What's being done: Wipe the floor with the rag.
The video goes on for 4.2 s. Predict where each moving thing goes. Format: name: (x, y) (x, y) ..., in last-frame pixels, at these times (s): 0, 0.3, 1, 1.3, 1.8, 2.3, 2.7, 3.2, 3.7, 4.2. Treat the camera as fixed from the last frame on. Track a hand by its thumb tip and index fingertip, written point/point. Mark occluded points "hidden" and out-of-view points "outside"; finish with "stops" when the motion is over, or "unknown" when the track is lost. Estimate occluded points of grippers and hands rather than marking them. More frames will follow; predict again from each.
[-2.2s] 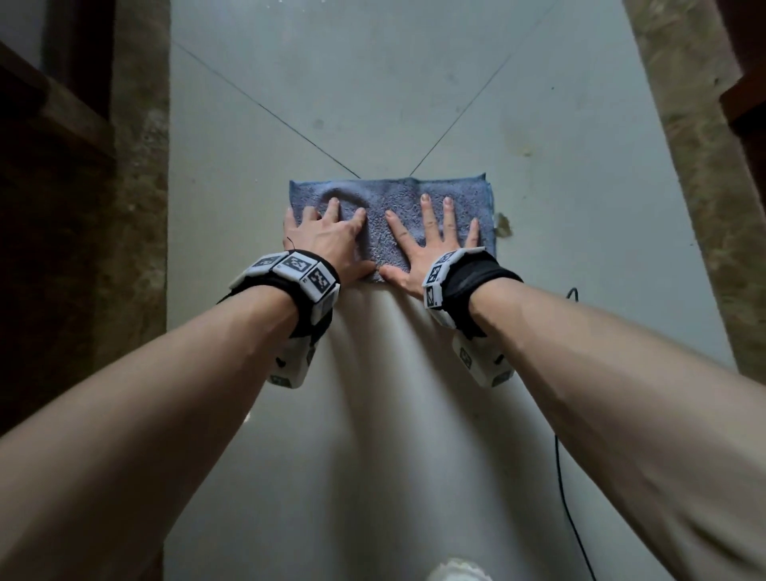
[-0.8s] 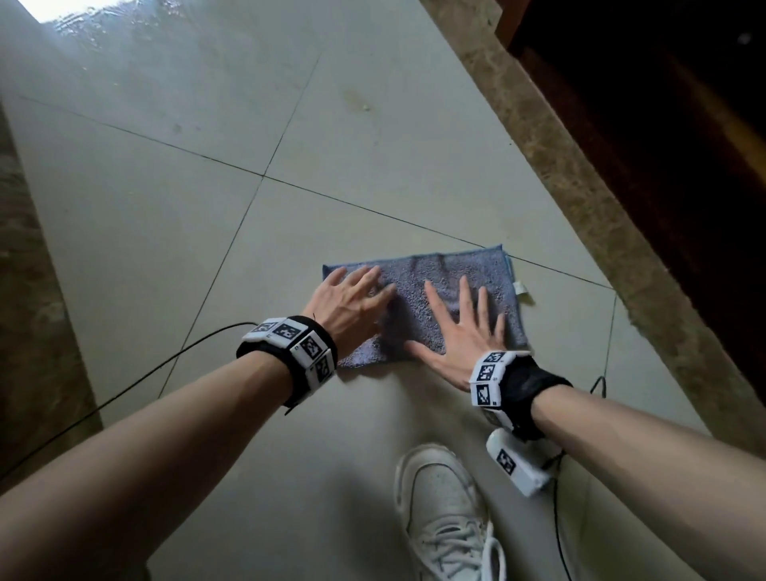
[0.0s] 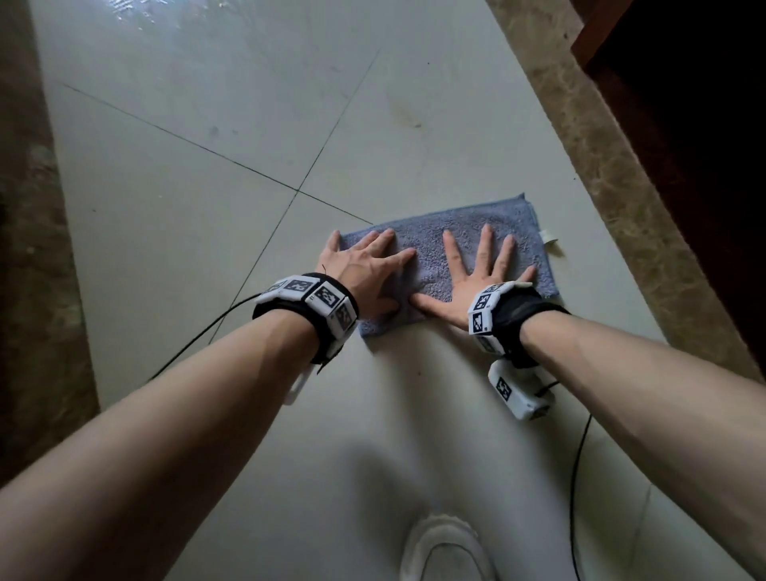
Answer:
blue-gray rag: (445, 264) (435, 219) (426, 189) (422, 170) (394, 111) (375, 62) (380, 88) (395, 164) (393, 164) (349, 114)
left hand: (400, 306)/(413, 245) (394, 260)/(402, 203) (379, 240)/(378, 196) (377, 209)/(377, 167) (352, 154)/(351, 114) (337, 122)/(338, 70) (343, 147)/(341, 96) (341, 240)/(348, 173) (342, 241)/(346, 169) (304, 190)/(306, 119)
right hand: (410, 296)/(451, 233) (401, 253)/(436, 189) (393, 228)/(421, 164) (387, 205)/(419, 146) (361, 141)/(392, 87) (345, 88)/(375, 43) (356, 125)/(380, 70) (371, 207)/(391, 141) (365, 198)/(388, 141) (323, 150)/(346, 90)

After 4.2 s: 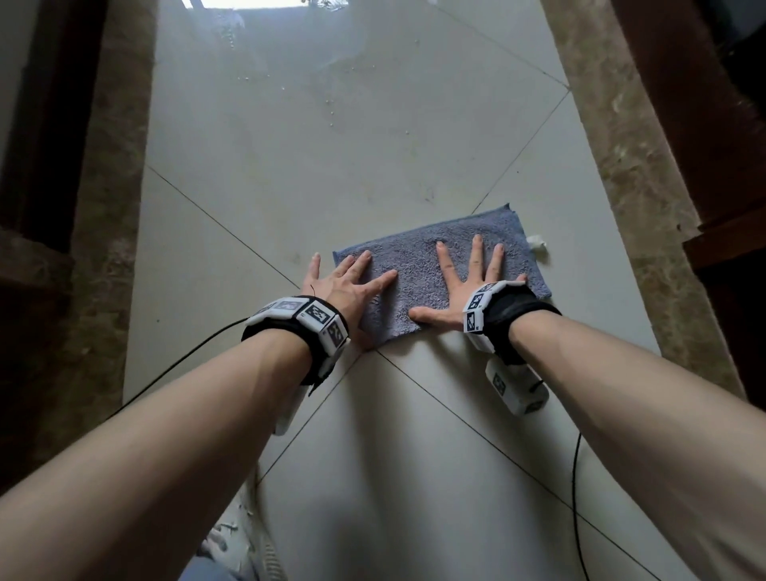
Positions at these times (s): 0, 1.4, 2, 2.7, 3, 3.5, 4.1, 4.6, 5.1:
blue-gray rag: (440, 276) (280, 268) (278, 271) (272, 288) (274, 287) (292, 219) (320, 124) (322, 102) (326, 96)
left hand: (375, 341)/(393, 266) (216, 348)/(226, 272) (234, 326)/(219, 258) (226, 320)/(214, 264) (209, 302)/(211, 263) (190, 197)/(177, 178) (215, 173)/(197, 108) (220, 162)/(196, 79) (223, 161)/(196, 76)
right hand: (407, 311)/(441, 245) (245, 313)/(274, 241) (252, 312)/(269, 244) (259, 318)/(285, 251) (228, 310)/(256, 247) (242, 234)/(281, 180) (271, 132)/(315, 94) (281, 113)/(319, 74) (286, 109)/(323, 69)

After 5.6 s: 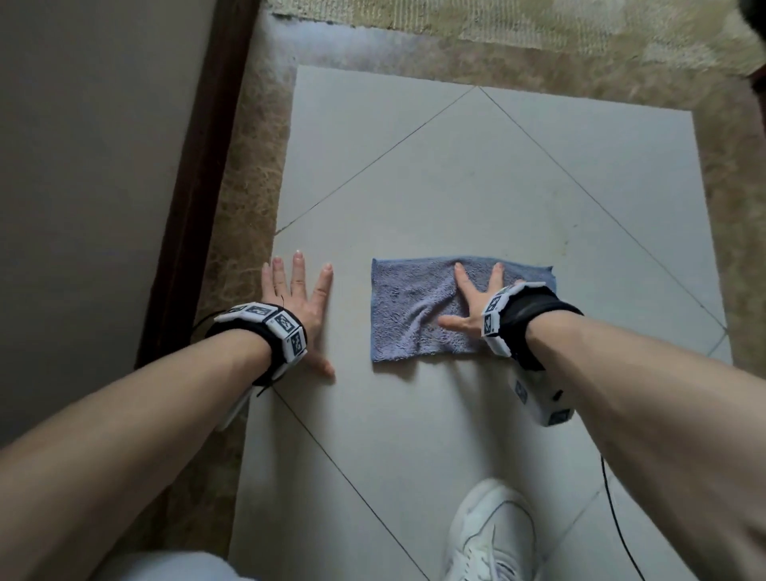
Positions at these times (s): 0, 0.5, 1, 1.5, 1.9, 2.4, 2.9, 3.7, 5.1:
blue-gray rag: (463, 308) (455, 312) (402, 320) (372, 294) (355, 294) (300, 421) (299, 509) (379, 302) (371, 175)
left hand: (340, 374)/(321, 262) (329, 367)/(322, 261) (294, 306)/(297, 258) (279, 324)/(274, 275) (272, 329)/(257, 289) (236, 320)/(244, 298) (240, 333)/(249, 304) (274, 320)/(272, 280) (336, 265)/(300, 196)
right hand: (436, 321)/(458, 268) (404, 336)/(428, 280) (360, 370)/(356, 304) (336, 294)/(378, 226) (313, 327)/(329, 245) (291, 477)/(257, 397) (314, 557)/(246, 505) (342, 343)/(344, 267) (336, 203)/(348, 138)

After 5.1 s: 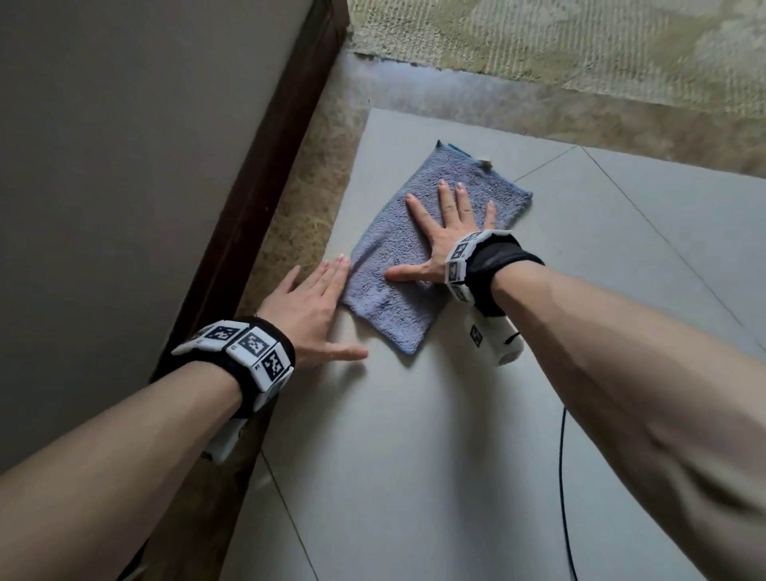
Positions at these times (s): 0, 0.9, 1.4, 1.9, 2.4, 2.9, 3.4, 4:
blue-gray rag: (431, 243) (411, 251) (511, 340) (476, 449) (523, 455) (690, 551) outside outside
left hand: (371, 349)/(345, 258) (369, 355)/(344, 256) (368, 357)/(351, 301) (405, 414)/(407, 331) (420, 417)/(420, 332) (496, 472)/(505, 357) (497, 498)/(513, 368) (520, 472)/(516, 312)
right hand: (384, 274)/(411, 196) (385, 305)/(378, 215) (468, 390)/(493, 291) (436, 496)/(462, 391) (480, 482)/(532, 390) (619, 549)/(725, 510) outside (743, 576)/outside

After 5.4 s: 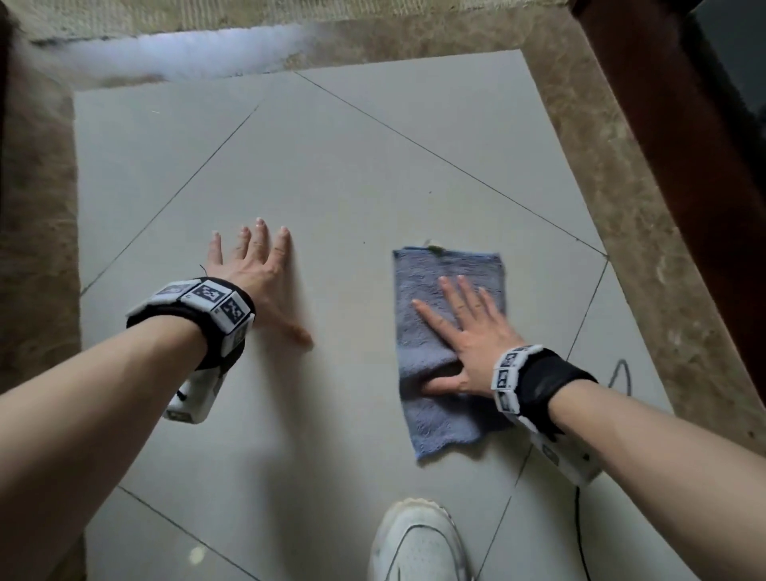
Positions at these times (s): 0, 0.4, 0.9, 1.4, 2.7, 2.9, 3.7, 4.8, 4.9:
blue-gray rag: (455, 350) (475, 272) (385, 266) (329, 312) (314, 346) (313, 348) (398, 315) (469, 127) (469, 124)
left hand: (321, 342)/(282, 225) (276, 309)/(223, 217) (275, 308)/(226, 211) (274, 311)/(226, 212) (249, 355)/(257, 327) (247, 358)/(251, 333) (339, 324)/(350, 278) (421, 137)/(421, 105) (421, 138)/(421, 106)
right hand: (423, 388)/(420, 298) (427, 284)/(470, 207) (356, 304)/(356, 215) (303, 367)/(290, 267) (370, 400)/(351, 337) (319, 424)/(341, 350) (356, 316)/(380, 270) (426, 136)/(443, 98) (426, 134)/(443, 98)

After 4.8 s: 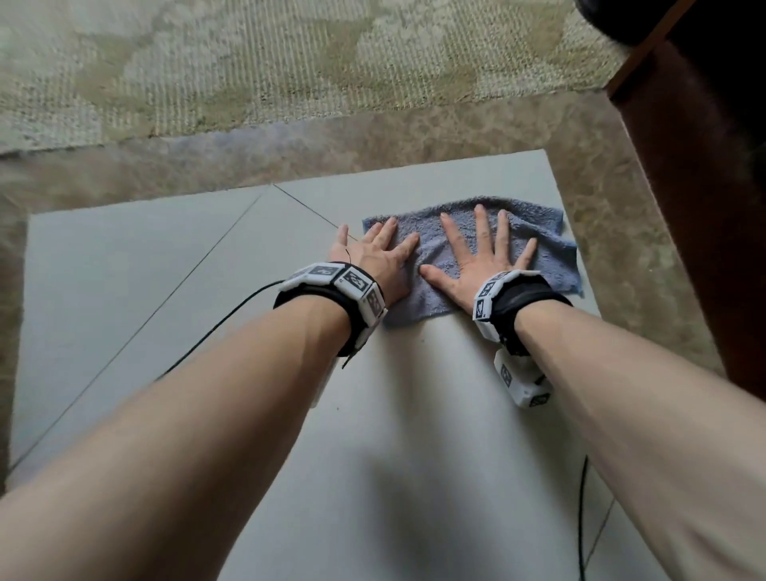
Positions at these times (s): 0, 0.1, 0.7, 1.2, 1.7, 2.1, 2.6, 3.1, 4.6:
blue-gray rag: (474, 260) (474, 258) (474, 187) (333, 210) (164, 228) (194, 223) (431, 237) (534, 354) outside
left hand: (414, 274)/(417, 229) (413, 276)/(417, 230) (420, 210)/(425, 156) (273, 250)/(274, 190) (100, 291)/(81, 226) (130, 282)/(119, 216) (360, 278)/(374, 216) (441, 373)/(480, 310) outside
right hand: (422, 266)/(445, 216) (422, 266)/(445, 217) (429, 193)/(457, 151) (282, 224)/(307, 173) (102, 259)/(117, 202) (146, 255)/(161, 198) (385, 256)/(416, 207) (483, 367)/(530, 315) outside

